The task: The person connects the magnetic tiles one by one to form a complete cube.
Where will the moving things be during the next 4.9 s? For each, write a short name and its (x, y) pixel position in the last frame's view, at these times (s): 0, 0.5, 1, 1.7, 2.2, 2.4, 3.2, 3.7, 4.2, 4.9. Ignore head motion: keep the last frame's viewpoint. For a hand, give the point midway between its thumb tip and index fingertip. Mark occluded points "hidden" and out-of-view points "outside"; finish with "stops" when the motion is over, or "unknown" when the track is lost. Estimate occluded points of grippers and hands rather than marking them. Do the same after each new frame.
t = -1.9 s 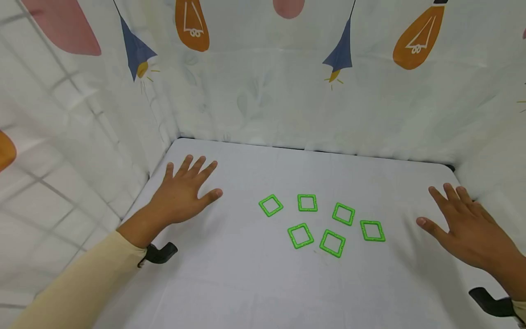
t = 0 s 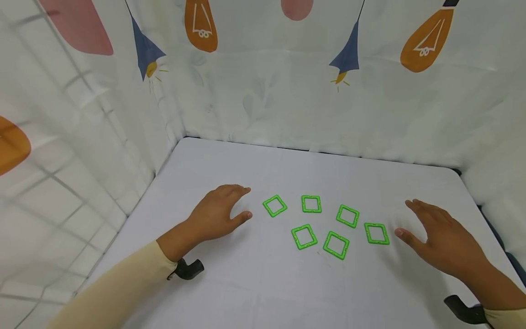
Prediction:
left hand: (241, 204) (249, 214) (260, 223) (269, 233) (274, 238) (276, 240) (284, 242) (287, 243) stops
right hand: (398, 219) (392, 223) (387, 228) (375, 232) (368, 234) (366, 235) (354, 239) (348, 242) (343, 244) (336, 248)

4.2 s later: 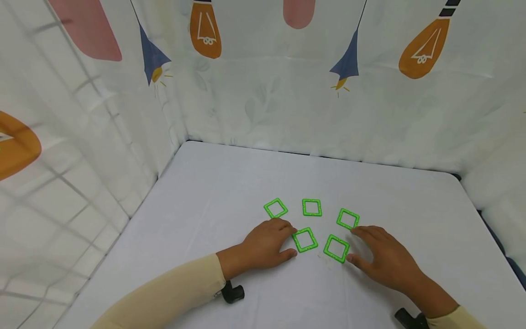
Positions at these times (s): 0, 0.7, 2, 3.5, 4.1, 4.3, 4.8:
green square magnetic tile: (305, 239) (305, 239) (306, 241) (301, 249) (304, 253) stops
green square magnetic tile: (337, 249) (337, 249) (336, 248) (337, 250) (335, 243) (333, 241) (327, 237)
right hand: (343, 247) (336, 251) (336, 255) (339, 253) (339, 245) (336, 243) (330, 238)

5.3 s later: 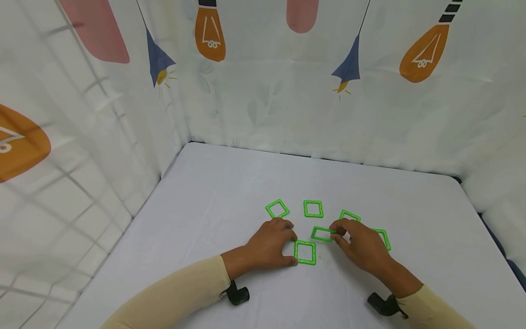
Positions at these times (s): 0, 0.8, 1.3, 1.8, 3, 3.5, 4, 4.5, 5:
green square magnetic tile: (323, 235) (318, 235) (314, 234) (311, 235) (309, 236) (308, 236) (308, 238) (307, 241) (304, 244)
right hand: (326, 237) (319, 237) (315, 236) (313, 237) (310, 239) (309, 239) (308, 239) (305, 239) (300, 240)

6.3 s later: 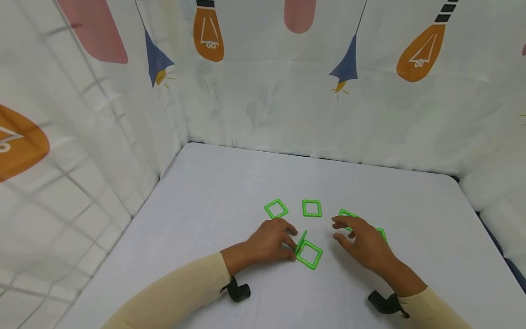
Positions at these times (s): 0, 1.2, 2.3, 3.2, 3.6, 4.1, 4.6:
right hand: (327, 231) (359, 233) (378, 234) stops

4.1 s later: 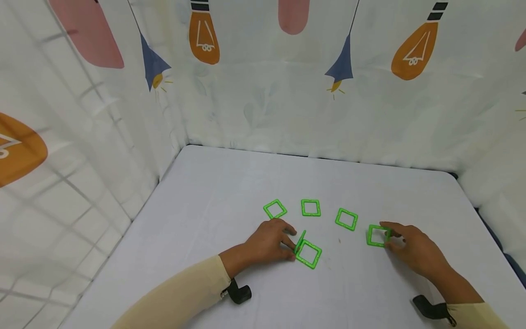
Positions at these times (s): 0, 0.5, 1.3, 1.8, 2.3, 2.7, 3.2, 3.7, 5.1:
green square magnetic tile: (379, 236) (375, 232) (360, 230) (351, 230) (342, 229) (337, 229) (331, 230) (326, 231) (317, 236)
right hand: (380, 237) (379, 233) (364, 234) (355, 234) (346, 233) (341, 233) (334, 234) (329, 234) (319, 239)

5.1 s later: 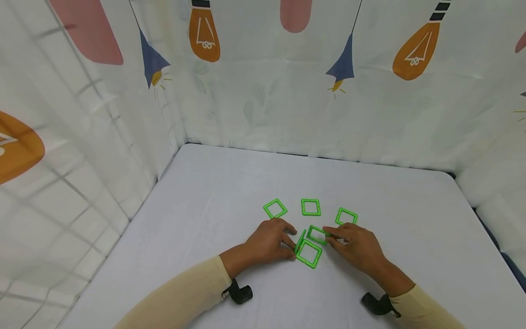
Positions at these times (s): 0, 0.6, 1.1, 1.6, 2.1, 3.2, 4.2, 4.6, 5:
green square magnetic tile: hidden (301, 242) (302, 242) (301, 242) (301, 242) (301, 243) (300, 254) (302, 261) (302, 264)
green square magnetic tile: (318, 236) (316, 238) (314, 238) (314, 238) (314, 238) (314, 239) (308, 241) (304, 245) (301, 245)
right hand: (319, 239) (317, 242) (316, 243) (315, 244) (315, 244) (316, 242) (311, 239) (309, 240) (306, 239)

